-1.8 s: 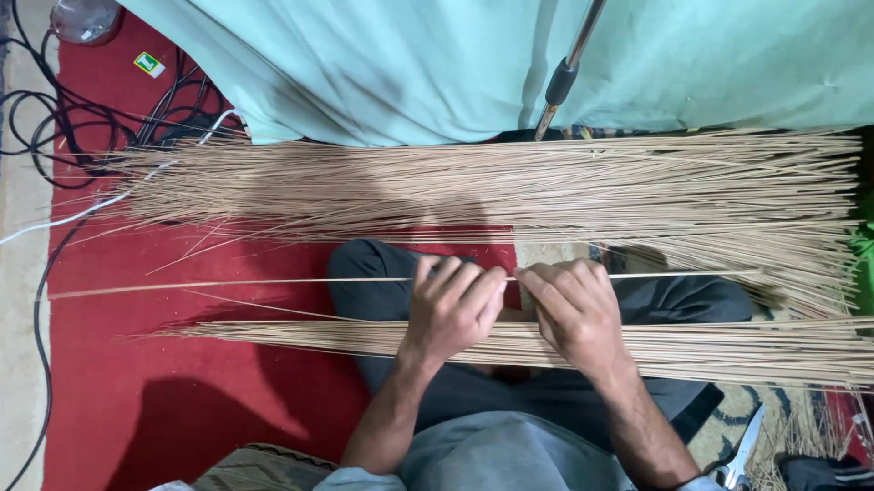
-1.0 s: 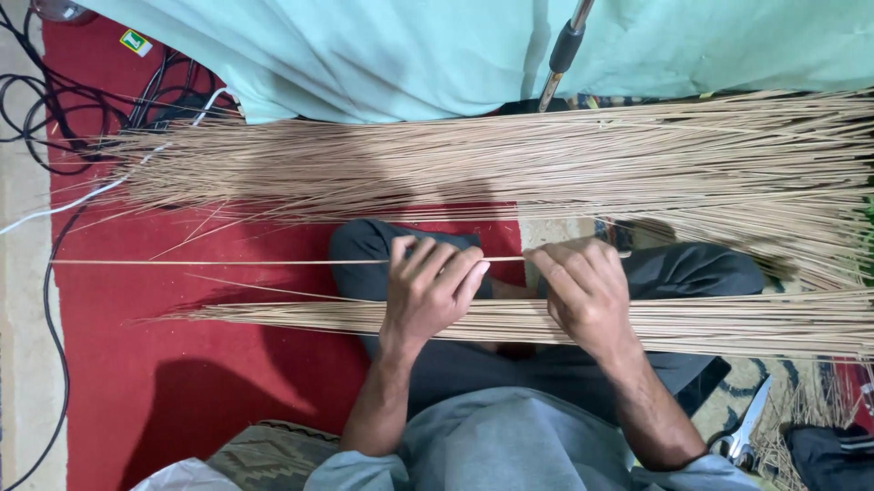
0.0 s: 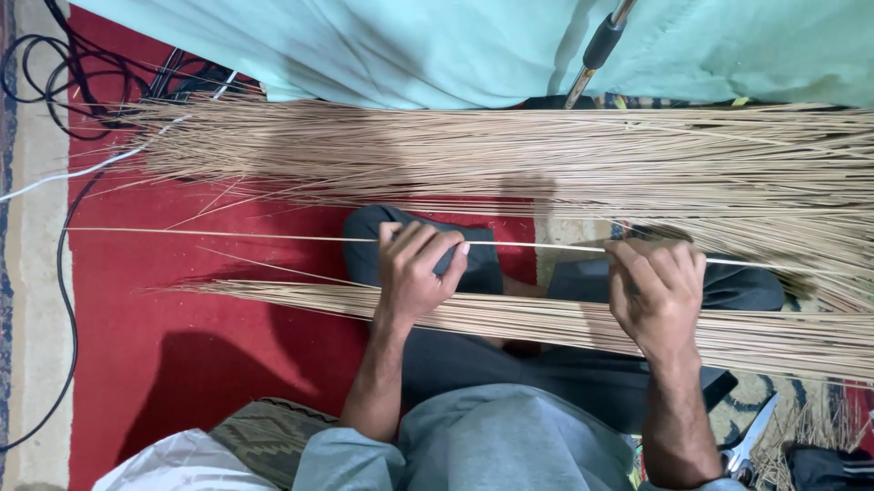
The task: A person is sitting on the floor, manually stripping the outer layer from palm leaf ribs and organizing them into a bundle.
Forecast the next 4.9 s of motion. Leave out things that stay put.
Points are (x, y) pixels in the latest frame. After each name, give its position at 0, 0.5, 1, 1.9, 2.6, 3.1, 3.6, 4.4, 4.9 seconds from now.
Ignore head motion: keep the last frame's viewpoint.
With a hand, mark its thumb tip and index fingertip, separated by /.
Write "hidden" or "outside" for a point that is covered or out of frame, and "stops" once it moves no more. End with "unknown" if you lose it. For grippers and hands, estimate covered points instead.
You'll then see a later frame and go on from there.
thin palm leaf rib: (456, 241) (501, 245) (547, 262) (526, 272) (515, 288) hidden hidden hidden hidden
thin palm leaf rib: hidden hidden hidden hidden hidden hidden hidden (504, 148) (506, 225)
left hand: (466, 243)/(463, 243) (483, 247)/(481, 242) (513, 262)/(507, 257) (433, 270)/(433, 267) (401, 287)/(405, 280) (416, 285)/(418, 272) (449, 194)/(452, 192) (438, 172)/(434, 152) (327, 214)/(323, 200)
right hand: (620, 255)/(607, 246) (614, 257)/(611, 249) (570, 268)/(566, 264) (610, 286)/(609, 278) (710, 308)/(709, 314) (709, 295)/(705, 276) (572, 183)/(569, 165) (623, 150)/(608, 141) (710, 221)/(699, 218)

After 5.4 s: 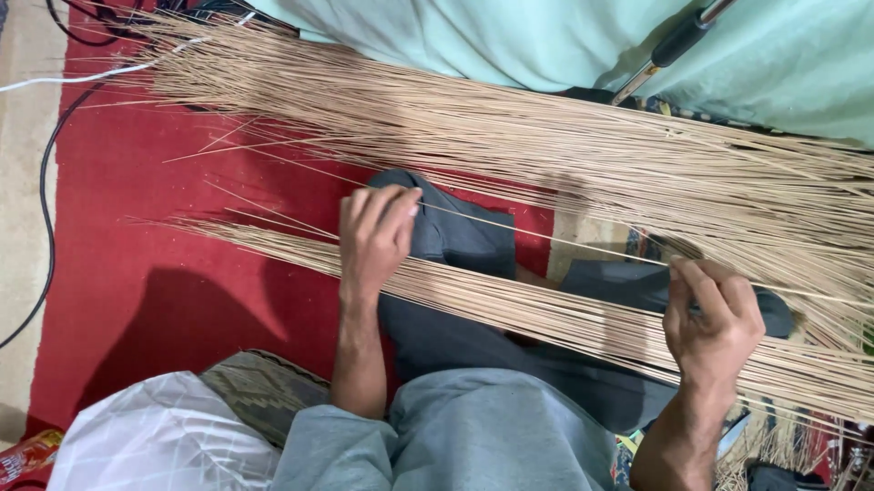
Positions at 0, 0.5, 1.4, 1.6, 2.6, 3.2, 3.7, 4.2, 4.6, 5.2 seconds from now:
thin palm leaf rib: (557, 240) (522, 243) (475, 232) (464, 226) (528, 243) (547, 254) (543, 278) (535, 275) (537, 282) hidden
left hand: (411, 204)/(418, 191) (470, 230)/(475, 214) (549, 266)/(555, 259) (506, 245)/(512, 240) (436, 226)/(441, 217) (455, 237)/(458, 234) (504, 270)/(511, 268) (408, 245)/(411, 237) (379, 251)/(375, 229) (495, 176)/(498, 174)
right hand: (679, 265)/(682, 259) (612, 278)/(601, 273) (592, 277)/(587, 274) (623, 279)/(623, 274) (698, 283)/(698, 279) (674, 291)/(672, 287) (626, 299)/(621, 295) (664, 320)/(667, 311) (670, 330)/(669, 323) (632, 196)/(632, 190)

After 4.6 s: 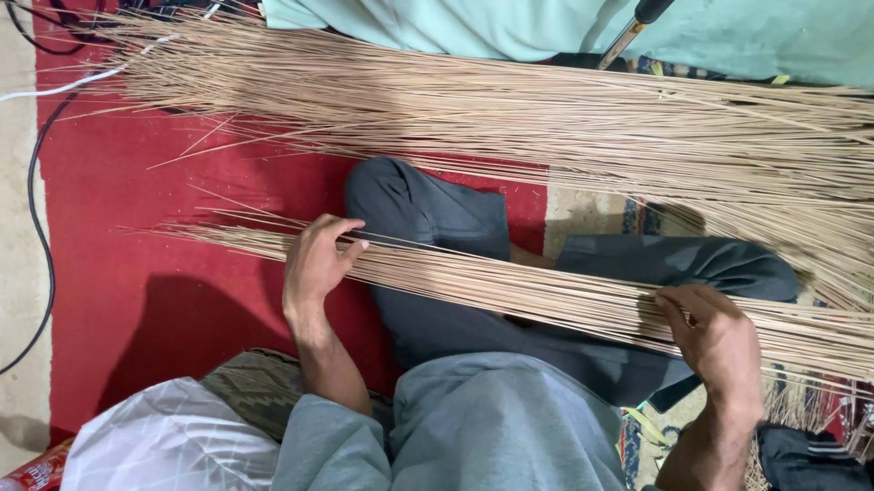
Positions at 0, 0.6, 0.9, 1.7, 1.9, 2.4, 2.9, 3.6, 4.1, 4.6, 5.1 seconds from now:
thin palm leaf rib: hidden hidden hidden hidden hidden hidden (538, 150) (529, 233) (509, 256) (485, 241) (481, 242)
left hand: (364, 246)/(359, 224) (478, 158)/(481, 156) (478, 163)/(479, 166) (463, 138)/(469, 112) (457, 131)/(463, 107) (449, 127)/(451, 112) (401, 125)/(403, 116) (422, 211)/(432, 202) (494, 253)/(498, 239) (494, 246)/(498, 232) (449, 232)/(451, 227)
right hand: (665, 303)/(663, 295) (621, 167)/(620, 161) (606, 144)/(604, 123) (619, 118)/(618, 117) (625, 119)/(612, 118) (630, 121)/(626, 119) (694, 169)/(684, 164) (613, 257)/(612, 242) (555, 274)/(554, 262) (590, 266)/(585, 263) (632, 270)/(632, 263)

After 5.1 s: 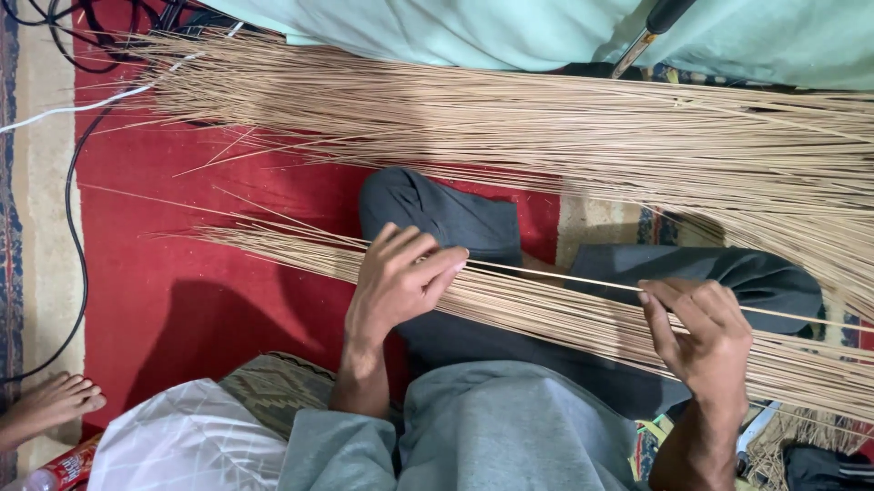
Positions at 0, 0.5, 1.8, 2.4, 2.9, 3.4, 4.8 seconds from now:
thin palm leaf rib: (492, 266) (479, 275) (485, 275) (521, 281) (535, 273) (537, 273) hidden
left hand: (459, 257)/(461, 252) (499, 273)/(504, 274) (504, 277)/(508, 279) (506, 279)/(511, 280) (461, 258)/(465, 255) (461, 259)/(465, 255) (509, 167)/(513, 162)
right hand: (648, 296)/(647, 289) (594, 310)/(599, 296) (616, 319)/(623, 306) (622, 327)/(633, 328) (675, 320)/(685, 316) (671, 316)/(675, 312) (620, 218)/(616, 209)

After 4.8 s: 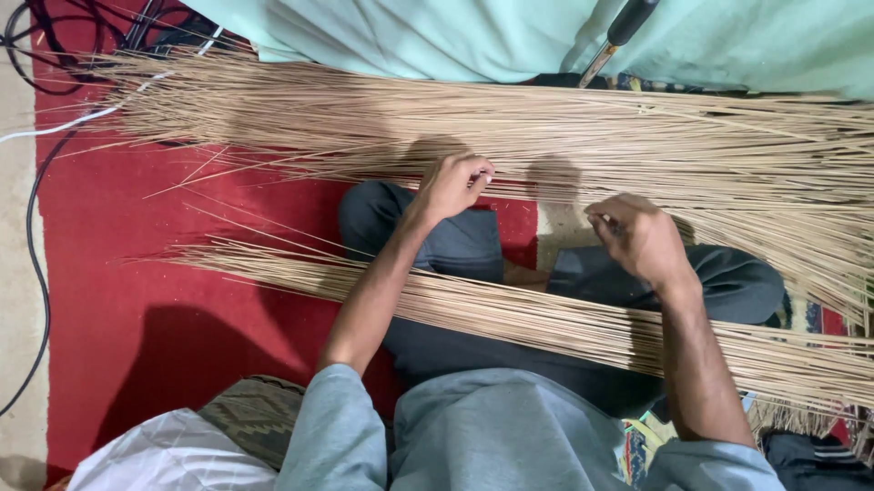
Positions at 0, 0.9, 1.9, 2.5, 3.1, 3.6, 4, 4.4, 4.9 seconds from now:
thin palm leaf rib: hidden hidden hidden hidden hidden hidden (530, 104) (543, 110) (562, 157)
left hand: (487, 180)/(491, 175) (467, 150)/(471, 145) (481, 157)/(478, 153) (479, 188)/(484, 154) (474, 129)/(473, 129) (441, 112)/(447, 93) (453, 112)/(454, 78) (415, 117)/(424, 100) (344, 171)/(353, 153)
right hand: (596, 223)/(591, 214) (600, 145)/(601, 140) (573, 171)/(577, 166) (588, 130)/(592, 121) (588, 146)/(594, 141) (593, 118)/(596, 116) (597, 119)/(594, 117) (662, 122)/(646, 109) (774, 148)/(759, 147)

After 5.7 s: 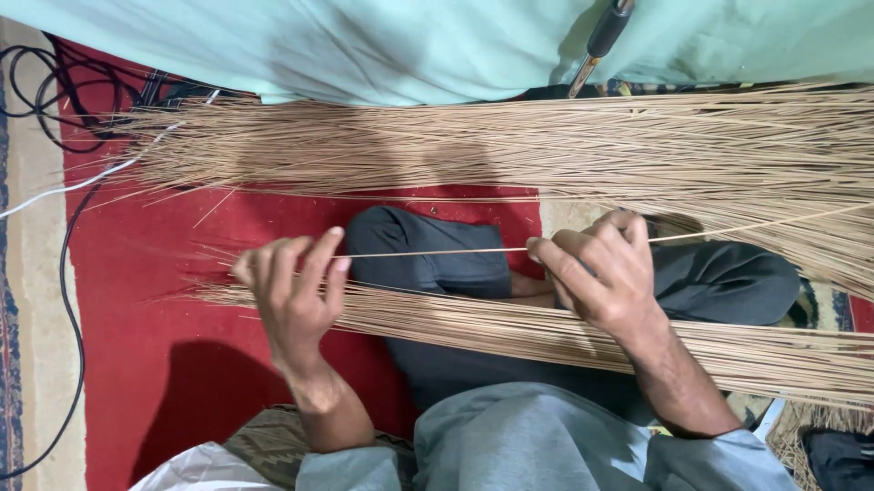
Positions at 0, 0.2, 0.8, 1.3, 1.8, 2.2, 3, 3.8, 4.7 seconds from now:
thin palm leaf rib: (549, 247) (545, 260) (514, 255) (494, 238) (477, 248) (441, 253) (326, 266) (392, 252) (502, 251)
left hand: (341, 257)/(340, 233) (444, 263)/(456, 245) (457, 267)/(460, 246) (380, 240)/(388, 236) (467, 247)/(483, 246) (488, 257)/(494, 238) (507, 257)/(517, 245) (430, 254)/(433, 247) (484, 251)/(490, 247)
right hand: (544, 255)/(535, 243) (504, 272)/(491, 260) (546, 255)/(537, 250) (612, 227)/(607, 226) (567, 242)/(565, 236) (565, 242)/(558, 243) (530, 268)/(515, 256) (617, 245)/(607, 238) (577, 259)/(564, 255)

